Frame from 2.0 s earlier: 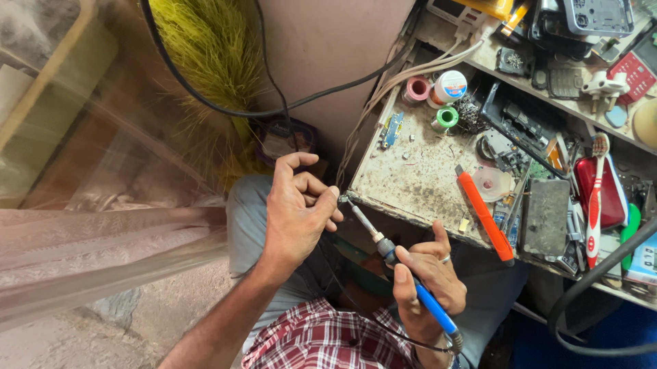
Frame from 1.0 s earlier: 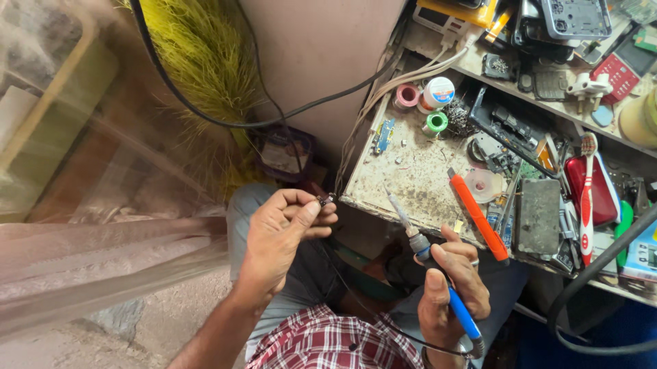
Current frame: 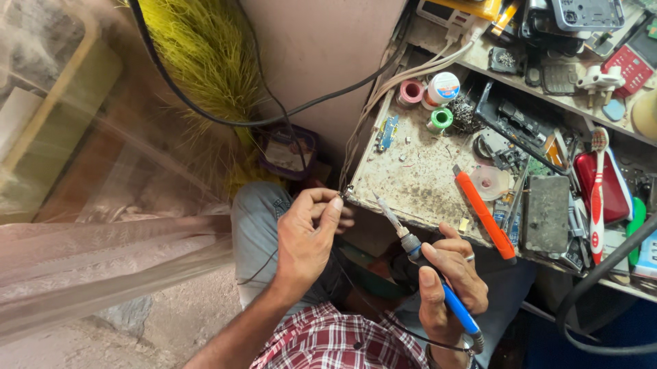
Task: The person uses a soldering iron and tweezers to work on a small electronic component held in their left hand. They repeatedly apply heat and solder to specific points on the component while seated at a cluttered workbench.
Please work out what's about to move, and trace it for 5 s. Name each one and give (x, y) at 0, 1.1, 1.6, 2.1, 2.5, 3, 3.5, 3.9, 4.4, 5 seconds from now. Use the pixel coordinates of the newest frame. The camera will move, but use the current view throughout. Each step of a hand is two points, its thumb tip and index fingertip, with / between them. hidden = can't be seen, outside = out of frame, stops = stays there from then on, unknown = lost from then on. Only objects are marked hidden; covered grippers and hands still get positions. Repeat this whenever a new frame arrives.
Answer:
blue-handled soldering iron: (428, 266) (412, 259) (409, 260) (411, 258) (438, 258) (460, 240) (516, 195) (512, 183) stops
right hand: (424, 267)/(425, 246) (397, 260)/(408, 242) (396, 258)/(405, 243) (402, 255)/(408, 240) (431, 257)/(438, 240) (447, 221)/(461, 211) (504, 187)/(499, 175) (497, 171)/(496, 158) (495, 170)/(496, 157) (507, 171)/(504, 162)

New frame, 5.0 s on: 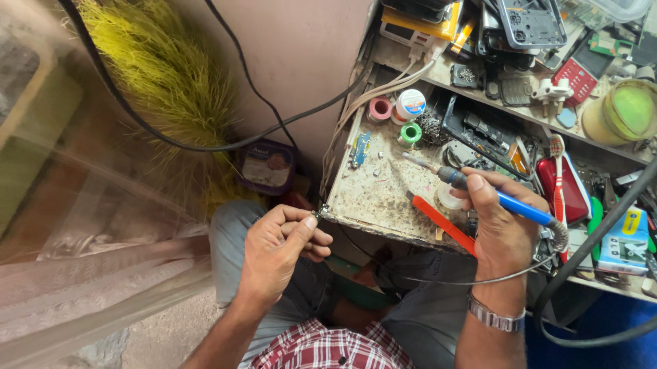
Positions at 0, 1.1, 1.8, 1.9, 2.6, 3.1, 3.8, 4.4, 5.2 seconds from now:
blue-handled soldering iron: (480, 190) (455, 250) (398, 263) stops
right hand: (474, 180)/(471, 171) (448, 247)/(442, 232) (391, 263)/(396, 246) (387, 264)/(392, 247) (389, 258)/(392, 245) stops

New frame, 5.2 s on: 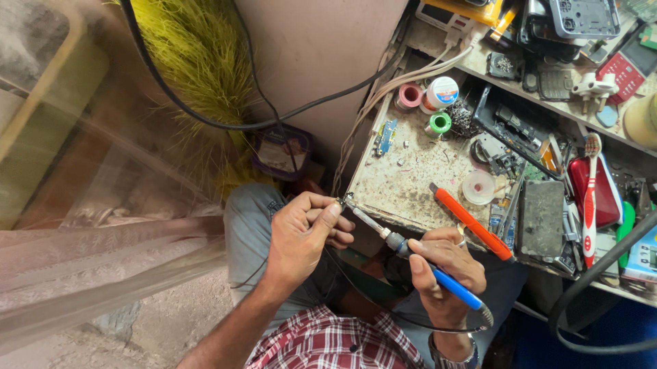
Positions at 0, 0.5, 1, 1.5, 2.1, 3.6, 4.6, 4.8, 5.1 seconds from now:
blue-handled soldering iron: (417, 259) (415, 258) (416, 258) (430, 257) (506, 250) (582, 245) (547, 211) (547, 210) (586, 225)
small black circuit board: (344, 199) (344, 199) (344, 198) (345, 198) (352, 203) (379, 194) (478, 201) (478, 202) (474, 194)
orange utility knife: (472, 223) (472, 223) (472, 223) (472, 223) (472, 223) (538, 217) (532, 188) (531, 189) (549, 208)
left hand: (333, 208)/(338, 208) (334, 207)/(339, 207) (334, 207)/(339, 207) (334, 207)/(339, 207) (340, 213)/(342, 217) (368, 205)/(368, 204) (471, 194)/(471, 173) (468, 196)/(476, 161) (459, 192)/(450, 184)
right hand: (412, 253)/(414, 241) (410, 252)/(413, 238) (412, 251)/(414, 239) (428, 252)/(425, 240) (481, 238)/(488, 233) (543, 244)/(572, 241) (535, 222)/(541, 194) (533, 228)/(542, 195) (543, 229)/(580, 213)

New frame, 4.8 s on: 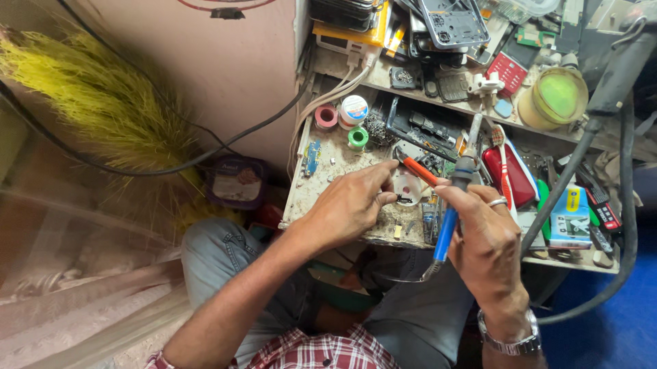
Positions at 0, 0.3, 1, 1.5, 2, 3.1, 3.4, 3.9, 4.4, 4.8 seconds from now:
blue-handled soldering iron: (456, 197) (487, 204) (427, 251) (387, 265) (389, 264) (415, 250) (403, 251) (399, 247) (444, 243) (421, 215)
small black circuit board: (402, 199) (399, 192) (317, 208) (315, 212) (315, 213) (315, 211) (312, 209) (314, 214) (294, 213) (280, 215)
orange utility knife: (433, 180) (450, 195) (387, 240) (354, 244) (356, 244) (373, 252) (367, 249) (365, 245) (415, 226) (391, 207)
left hand: (392, 196)/(394, 162) (385, 193)/(377, 187) (309, 218)/(315, 221) (306, 221)/(313, 223) (306, 222)/(314, 221) (306, 222)/(311, 215) (303, 225)/(308, 207) (305, 231)/(309, 217) (285, 226)/(291, 220) (274, 227)/(278, 227)
right hand: (451, 215)/(445, 184) (458, 214)/(478, 195) (396, 264)/(418, 249) (378, 267)/(374, 267) (379, 268)/(376, 265) (388, 267)/(407, 248) (379, 270)/(396, 241) (378, 267)/(392, 237) (420, 246)/(439, 232) (420, 223)/(411, 208)

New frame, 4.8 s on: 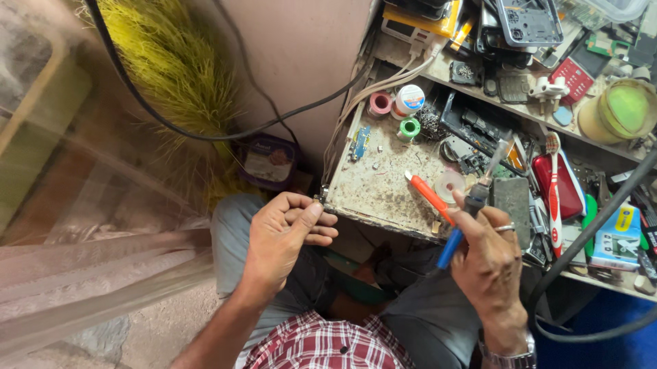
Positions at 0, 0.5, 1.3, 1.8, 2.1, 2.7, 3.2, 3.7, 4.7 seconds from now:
blue-handled soldering iron: (465, 215) (492, 235) (411, 262) (423, 259) (421, 259) (399, 266) (393, 258) stops
right hand: (461, 223)/(458, 206) (447, 245)/(483, 227) (404, 269)/(409, 238) (422, 271)/(423, 239) (418, 269)/(421, 238) (390, 269)/(395, 250) (382, 257)/(386, 242) stops

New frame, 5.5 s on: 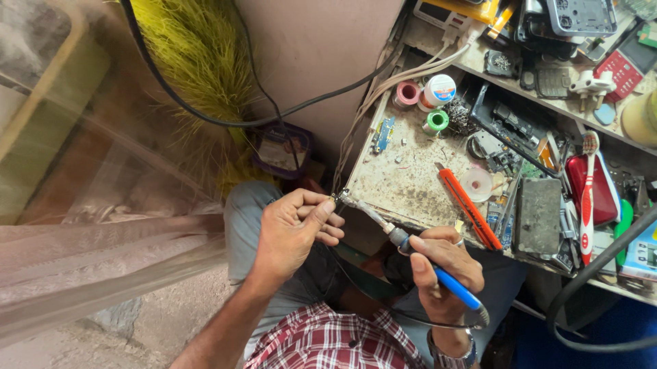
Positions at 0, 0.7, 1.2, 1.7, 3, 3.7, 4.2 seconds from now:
blue-handled soldering iron: (420, 256) (415, 256) (411, 256) (416, 256) (413, 255) (457, 259) (526, 277)
small black circuit board: (340, 196) (338, 201) (339, 202) (338, 201) (339, 201) (343, 203) (393, 187)
left hand: (329, 203)/(333, 203) (327, 207)/(332, 205) (327, 208)/(333, 204) (327, 208)/(332, 204) (325, 208)/(330, 194) (326, 210)/(332, 195) (403, 175)/(404, 174)
right hand: (414, 253)/(416, 236) (412, 249)/(409, 234) (406, 249)/(405, 235) (409, 251)/(410, 235) (406, 248)/(408, 233) (459, 270)/(457, 239) (525, 298)/(527, 266)

